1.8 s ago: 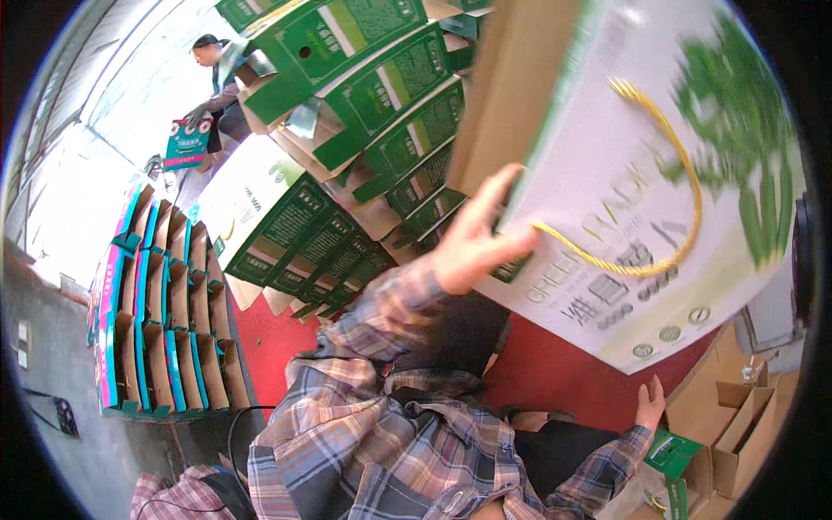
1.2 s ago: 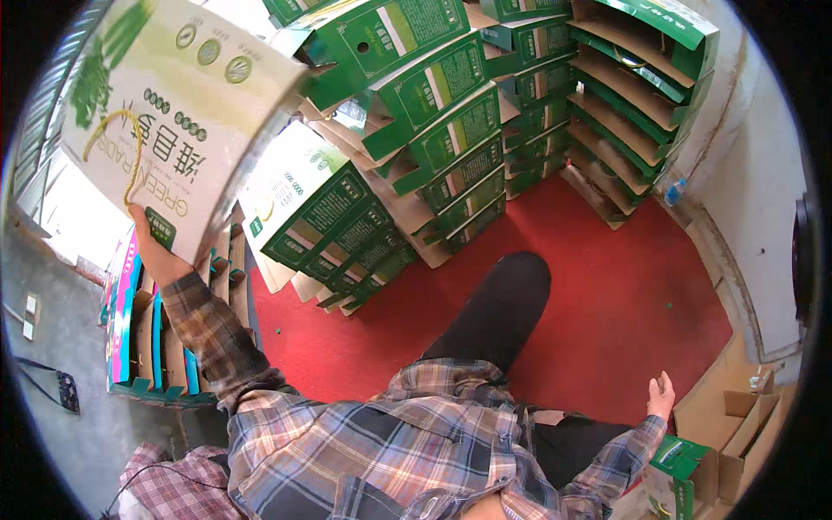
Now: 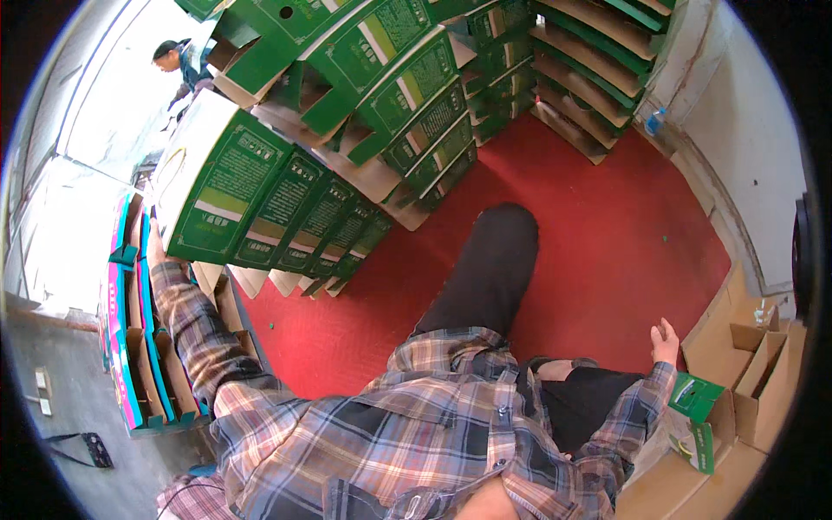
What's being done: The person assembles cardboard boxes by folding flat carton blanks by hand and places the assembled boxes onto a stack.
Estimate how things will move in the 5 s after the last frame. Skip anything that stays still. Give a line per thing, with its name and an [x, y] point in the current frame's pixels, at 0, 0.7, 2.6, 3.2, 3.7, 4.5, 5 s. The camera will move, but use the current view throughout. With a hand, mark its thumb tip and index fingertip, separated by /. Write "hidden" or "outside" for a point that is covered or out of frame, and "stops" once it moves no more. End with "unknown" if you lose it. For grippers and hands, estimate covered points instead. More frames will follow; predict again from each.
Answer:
green and white radish gift box: [221, 182] [266, 158] stops
left hand: [156, 212]/[172, 207] [320, 276]/[336, 282] [470, 207]/[471, 197] [577, 270]/[588, 269] [567, 269]/[580, 267] [559, 269]/[573, 266] [567, 269]/[580, 264]
right hand: [654, 326]/[662, 316] [671, 331]/[676, 323] [590, 415]/[595, 413] [506, 494]/[530, 498] [515, 494]/[538, 504] [525, 511]/[535, 511] outside

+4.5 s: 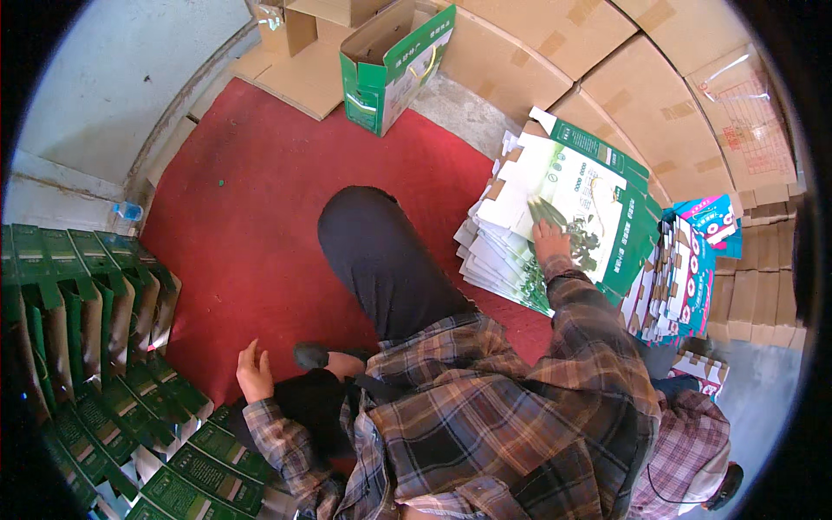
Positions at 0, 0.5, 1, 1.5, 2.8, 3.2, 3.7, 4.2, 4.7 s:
green and white radish gift box: [575, 208] [601, 133] [328, 86] [186, 329] [185, 330] [182, 342] [183, 339] [203, 328] [195, 348]
left hand: [263, 350]/[254, 337] [258, 350]/[247, 337] [224, 349]/[209, 336] [182, 398]/[179, 383] [186, 389]/[185, 375] [187, 407]/[186, 395] [184, 393]/[148, 394] [225, 372]/[214, 368] [242, 381]/[208, 365]
right hand: [540, 237]/[538, 222] [625, 126]/[620, 115] [521, 12]/outside [251, 165]/[245, 147] [261, 213]/[250, 176] [254, 201]/[251, 190] [268, 204]/[263, 192] [270, 204]/[266, 192] [255, 245]/[246, 229]

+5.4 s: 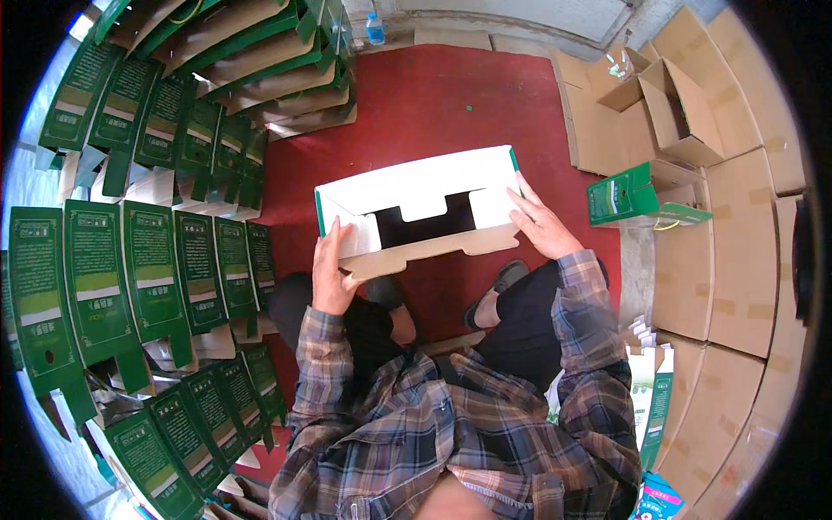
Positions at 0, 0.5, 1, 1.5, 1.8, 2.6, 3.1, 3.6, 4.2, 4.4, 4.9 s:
green and white radish gift box: [419, 214] [420, 204] [421, 206] [420, 205] [427, 217] [434, 189] [433, 206] stops
left hand: [376, 262]/[337, 211] [377, 239]/[372, 211] [386, 251]/[379, 221] [374, 242]/[359, 211] [311, 200]/[325, 199] [330, 201]/[344, 199] [340, 216]/[342, 210] [359, 227]/[345, 196] [356, 217]/[350, 198] [358, 218]/[352, 195] [386, 248]/[385, 206]
right hand: [513, 209]/[509, 187] [490, 226]/[487, 183] [493, 231]/[487, 199] [504, 202]/[511, 171] [519, 177]/[517, 188] [532, 190]/[527, 184] [521, 211]/[515, 203] [515, 207]/[512, 200] [505, 191]/[502, 193] [499, 213]/[507, 190] [497, 227]/[487, 203]

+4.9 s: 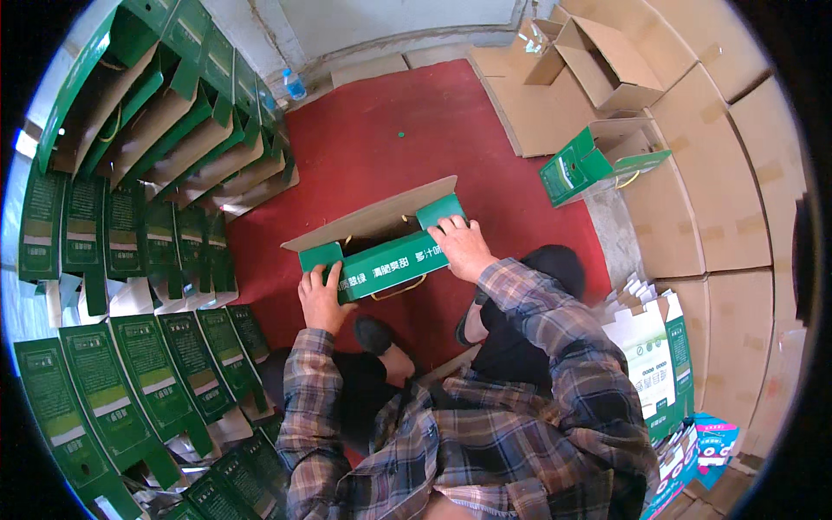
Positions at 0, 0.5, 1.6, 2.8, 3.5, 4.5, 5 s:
green and white radish gift box: [381, 244] [380, 247] [391, 240] [79, 384] outside hidden hidden
left hand: [354, 301]/[340, 263] [349, 299]/[340, 262] [373, 289]/[358, 251] unknown
right hand: [452, 248]/[435, 228] [453, 252]/[435, 232] [453, 255]/[431, 217] [451, 173]/[454, 150] [497, 171]/[495, 162] [512, 191]/[509, 182] [591, 316]/[594, 312]

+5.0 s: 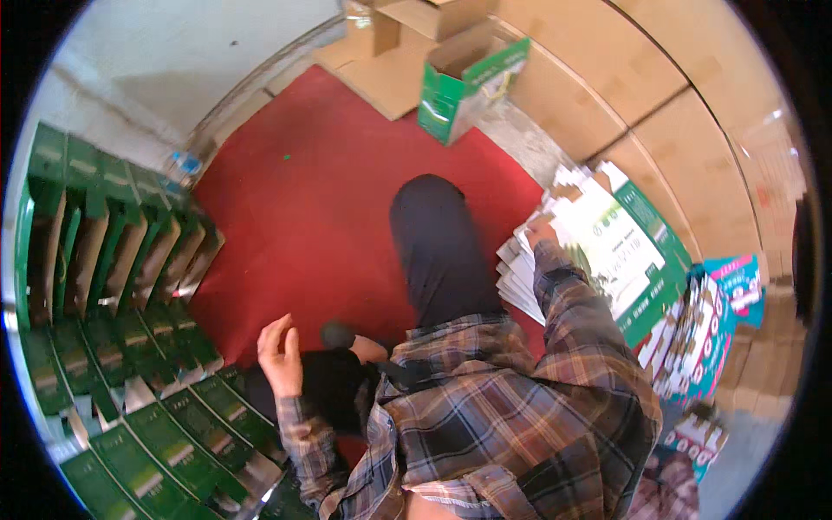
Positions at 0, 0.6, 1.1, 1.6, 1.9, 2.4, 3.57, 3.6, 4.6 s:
green and white radish gift box: [614, 247] [615, 256] [607, 258] [618, 203] [537, 118] [129, 389] [149, 306] [146, 307] [148, 337]
left hand: [294, 329]/[288, 316] [335, 319]/[333, 305] [330, 325]/[326, 311] [330, 318]/[324, 303] [316, 314]/[309, 300] [215, 330]/[191, 325] [232, 337]/[227, 322] [234, 337]/[229, 322] [232, 329]/[236, 319]
right hand: [527, 226]/[530, 220] [564, 274]/[552, 272] [587, 268]/[571, 267] [650, 218]/[641, 213] [637, 205]/[621, 181] [458, 135]/[435, 139] [354, 117]/[356, 128] [354, 119]/[353, 130] [337, 192]/[336, 153]

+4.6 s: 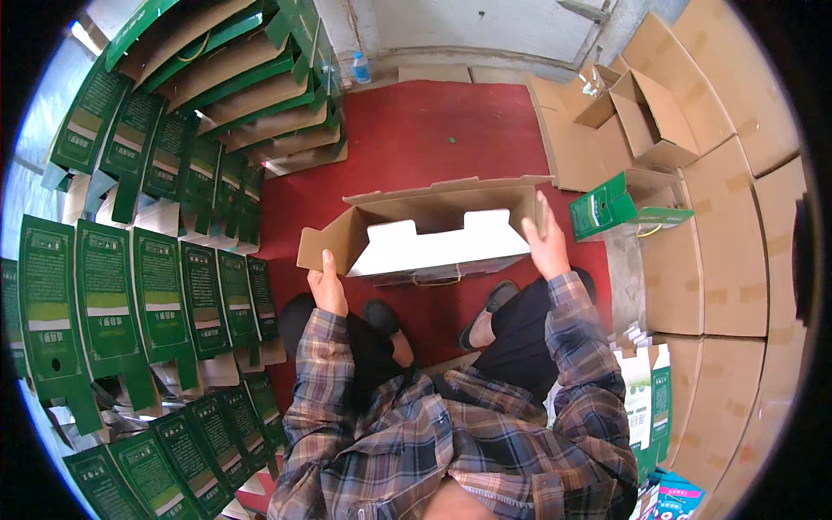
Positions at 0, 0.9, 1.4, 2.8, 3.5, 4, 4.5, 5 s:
green and white radish gift box: [429, 234] [427, 229] [424, 247] [421, 224] [422, 224] [425, 234] [428, 194] [425, 215]
left hand: [323, 247]/[328, 239] [349, 245]/[322, 188] [368, 299]/[353, 245] [372, 248]/[363, 222] [389, 268]/[383, 240] [326, 224]/[342, 227] [302, 222]/[315, 203] [326, 234]/[341, 231]
right hand: [520, 221]/[540, 190] [533, 220]/[534, 209] [532, 214]/[531, 210] [500, 222]/[498, 202] [481, 252]/[478, 224] [509, 208]/[505, 214] [542, 189]/[525, 189] [511, 219]/[507, 214]

